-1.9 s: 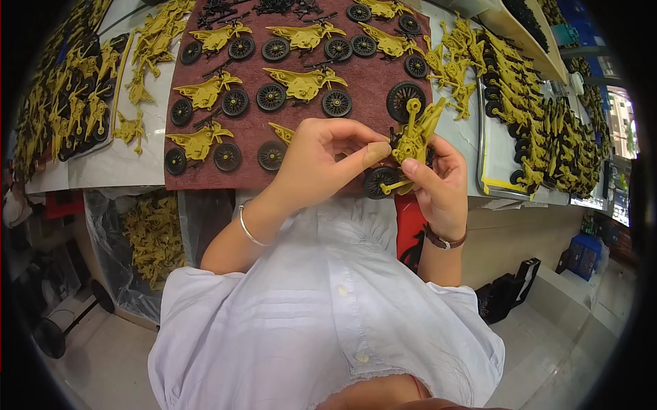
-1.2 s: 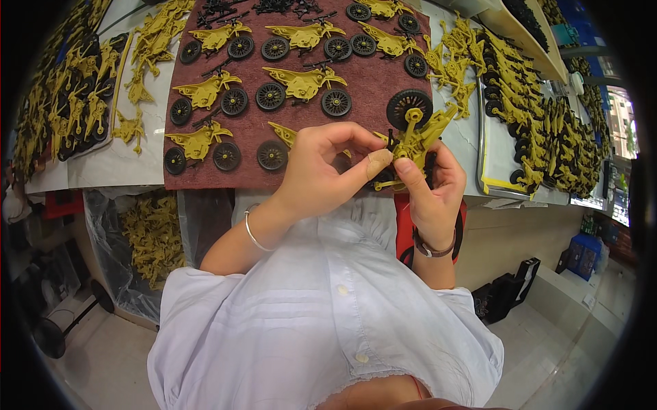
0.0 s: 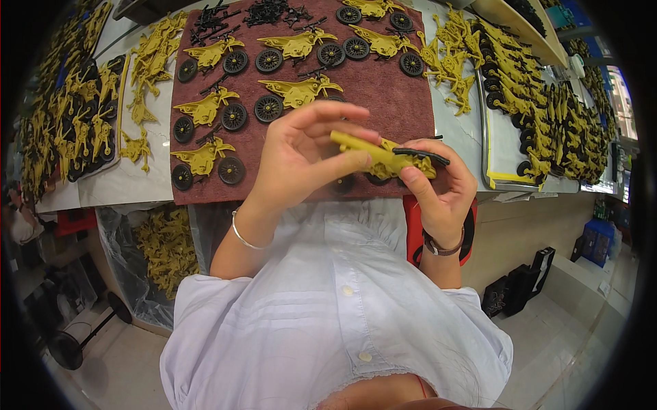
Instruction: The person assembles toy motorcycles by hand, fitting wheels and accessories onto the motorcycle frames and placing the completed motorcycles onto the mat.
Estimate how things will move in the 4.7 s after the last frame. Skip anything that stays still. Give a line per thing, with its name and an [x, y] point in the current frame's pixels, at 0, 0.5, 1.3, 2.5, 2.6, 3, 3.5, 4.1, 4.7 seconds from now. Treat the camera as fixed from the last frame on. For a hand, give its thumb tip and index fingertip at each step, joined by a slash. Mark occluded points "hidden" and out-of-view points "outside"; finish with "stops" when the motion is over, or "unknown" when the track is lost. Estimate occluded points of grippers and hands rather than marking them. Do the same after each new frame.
yellow toy motorcycle: [386, 161] [386, 169] [388, 179] [385, 182] [387, 181] [384, 172] [375, 160] [388, 88] [403, 88]
yellow motorcycle frame half: hidden hidden hidden hidden hidden hidden hidden [474, 97] [464, 107]
left hand: [361, 158]/[363, 114] [373, 191]/[377, 155] [376, 199]/[391, 164] [370, 198]/[387, 164] [368, 197]/[386, 163] [368, 189]/[383, 156] [374, 185]/[372, 131] [397, 106]/[389, 69] [366, 44]/[363, 25]
right hand: [399, 177]/[413, 144] [393, 185]/[407, 144] [384, 194]/[399, 167] [394, 193]/[413, 162] [389, 197]/[408, 167] [386, 186]/[399, 157] [385, 187]/[400, 160] [451, 122]/[458, 102] [461, 122]/[469, 120]

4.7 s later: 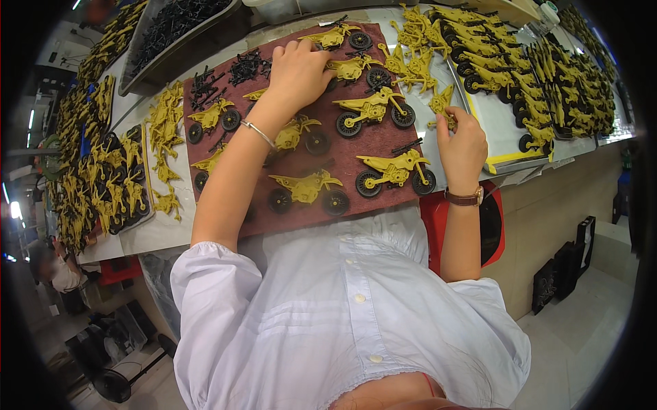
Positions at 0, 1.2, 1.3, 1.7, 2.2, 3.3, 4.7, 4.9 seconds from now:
yellow toy motorcycle: [350, 70] [338, 111] [338, 135] [329, 167] [328, 172] [358, 156] [367, 173] [370, 177]
yellow motorcycle frame half: [441, 102] [394, 105] [354, 128] [330, 162] [329, 170] [360, 156] [367, 171] [370, 175]
left hand: [334, 74]/[326, 58] [310, 103]/[324, 98] [313, 123]/[327, 116] [290, 156]/[318, 148] [321, 176]/[326, 157] [341, 182]/[339, 172] [345, 191]/[346, 189] [347, 198]/[345, 193]
right hand: [442, 118]/[450, 113] [425, 134]/[429, 114] [398, 144]/[395, 127] [373, 166]/[353, 152] [370, 174]/[352, 152] [372, 173]/[366, 143] [359, 196]/[359, 175] [360, 196]/[362, 170]

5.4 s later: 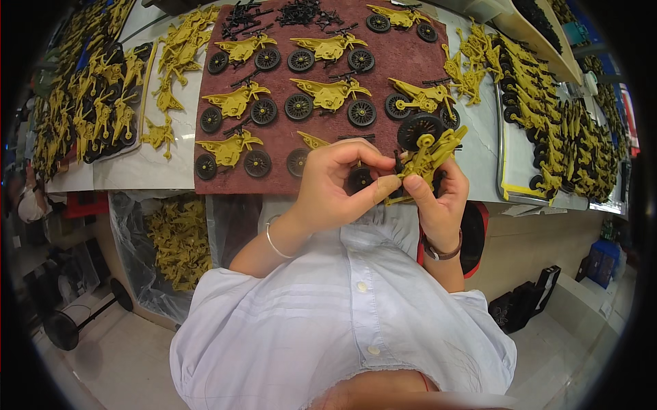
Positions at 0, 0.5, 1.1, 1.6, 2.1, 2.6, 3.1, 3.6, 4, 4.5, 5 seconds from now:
yellow toy motorcycle: [422, 164] [427, 172] [432, 174] [421, 163] [417, 160] [397, 171] [393, 165] [397, 174] [396, 172] [393, 176] [392, 177]
yellow motorcycle frame half: [424, 162] [429, 173] [434, 175] [423, 164] [419, 159] [399, 172] [392, 167] [394, 180] [394, 177] [391, 187] [391, 187]
left hand: [393, 186]/[389, 170] [398, 195]/[397, 171] [398, 195]/[394, 177] [388, 170]/[390, 147] [385, 165]/[384, 143] [410, 180]/[406, 126] [372, 151]/[368, 111] [386, 198]/[395, 163] [388, 188]/[393, 155] [388, 180]/[395, 147] [387, 193]/[389, 151]
right hand: [403, 181]/[409, 153] [422, 190]/[418, 157] [421, 187]/[420, 162] [413, 178]/[410, 156] [407, 170]/[405, 150] [388, 185]/[394, 169] [406, 189]/[421, 152] [408, 189]/[425, 146] [409, 187]/[433, 150] [431, 183]/[440, 144] [426, 180]/[430, 146]

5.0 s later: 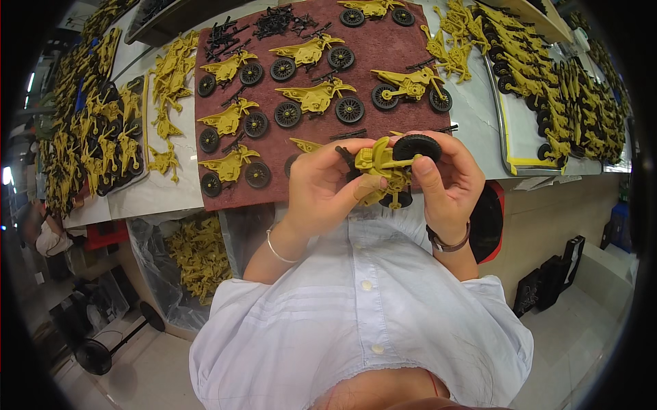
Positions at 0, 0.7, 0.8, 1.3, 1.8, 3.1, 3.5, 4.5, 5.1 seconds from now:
yellow toy motorcycle: [384, 168] [327, 66] [357, 45] [395, 37] stops
yellow toy motorcycle: [376, 7] [376, 7] [376, 7] [376, 7] [382, 3] [377, 146] [373, 150] [381, 160] [383, 166]
yellow motorcycle frame half: [385, 178] [337, 69] [366, 44] [402, 84] stops
yellow motorcycle frame half: hidden hidden hidden [462, 59] [475, 94] [374, 144] [370, 148] [380, 161] [380, 169]
left hand: [380, 185]/[376, 143] [347, 89]/[337, 56] [377, 61]/[360, 30] [378, 13]/[373, 1] outside [325, 120]/[356, 124] [314, 110]/[358, 129] [366, 165]/[366, 142] [357, 160]/[373, 141]
right hand: [415, 166]/[415, 131] [459, 90]/[468, 79] [459, 80]/[470, 77] [461, 71]/[475, 66] [478, 109]/[487, 103] [412, 151]/[408, 124] [404, 156]/[399, 130] [402, 170]/[399, 136] [411, 175]/[404, 138]

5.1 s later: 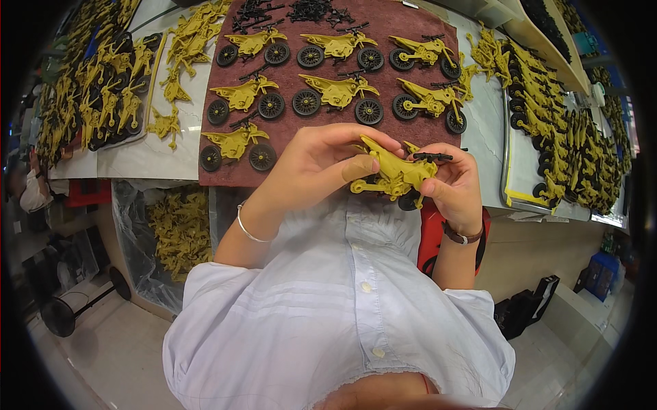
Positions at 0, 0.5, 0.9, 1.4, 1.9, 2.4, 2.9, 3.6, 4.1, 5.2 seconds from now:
yellow toy motorcycle: [395, 174] [395, 167] [404, 145] [408, 141] [409, 148] [404, 150] [403, 150] [414, 157] [404, 167] [384, 163]
yellow motorcycle frame half: [393, 176] [393, 168] [403, 147] [409, 141] [410, 148] [405, 150] [404, 150] [416, 158] [405, 170] [377, 167]
left hand: [376, 164]/[394, 148] [374, 156]/[383, 141] [381, 149]/[386, 127] [377, 151]/[373, 128] [376, 161]/[378, 134] [375, 155]/[376, 133] [375, 154]/[374, 131] [390, 166]/[386, 125] [405, 178]/[400, 148] [387, 180]/[396, 145]
right hand: [419, 187]/[419, 151] [410, 180]/[415, 146] [419, 166]/[427, 141] [418, 157]/[427, 145] [400, 164]/[403, 146] [394, 165]/[400, 146] [393, 164]/[400, 146] [398, 175]/[410, 148] [387, 185]/[397, 159] [402, 185]/[421, 141]

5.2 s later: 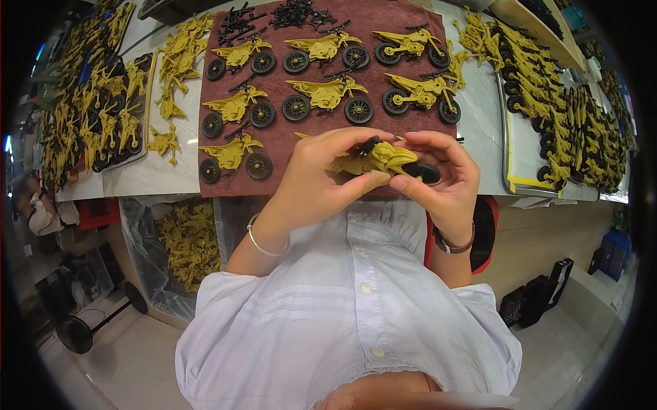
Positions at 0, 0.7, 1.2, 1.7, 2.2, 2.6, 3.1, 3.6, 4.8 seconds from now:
yellow toy motorcycle: [376, 161] [385, 162] outside [390, 12] stops
yellow toy motorcycle: [323, 49] [323, 49] [323, 49] [323, 49] [328, 49] [335, 37] [354, 73] [305, 134] [361, 190]
yellow motorcycle frame half: [370, 165] [382, 167] outside [390, 13] stops
yellow motorcycle frame half: [457, 64] [457, 64] [457, 64] [461, 70] [474, 102] [474, 108] [469, 84] hidden [475, 105]
black toy handlebar: [337, 29] [337, 29] [337, 29] [337, 29] [337, 29] [337, 29] [337, 29] [337, 29] [378, 160]
left hand: [380, 178]/[386, 142] [385, 180]/[383, 145] outside [356, 15]/[351, 4] [288, 49]/[283, 45] [309, 18]/[325, 22] [307, 54]/[337, 55] [268, 124]/[289, 115] [331, 165]/[351, 161]
right hand: [396, 181]/[411, 135] [402, 184]/[433, 128] [473, 100]/[478, 79] [470, 88]/[472, 78] [487, 124]/[487, 109] [486, 135]/[488, 122] [490, 117]/[495, 99] [451, 70]/[452, 57] [398, 162]/[389, 160]

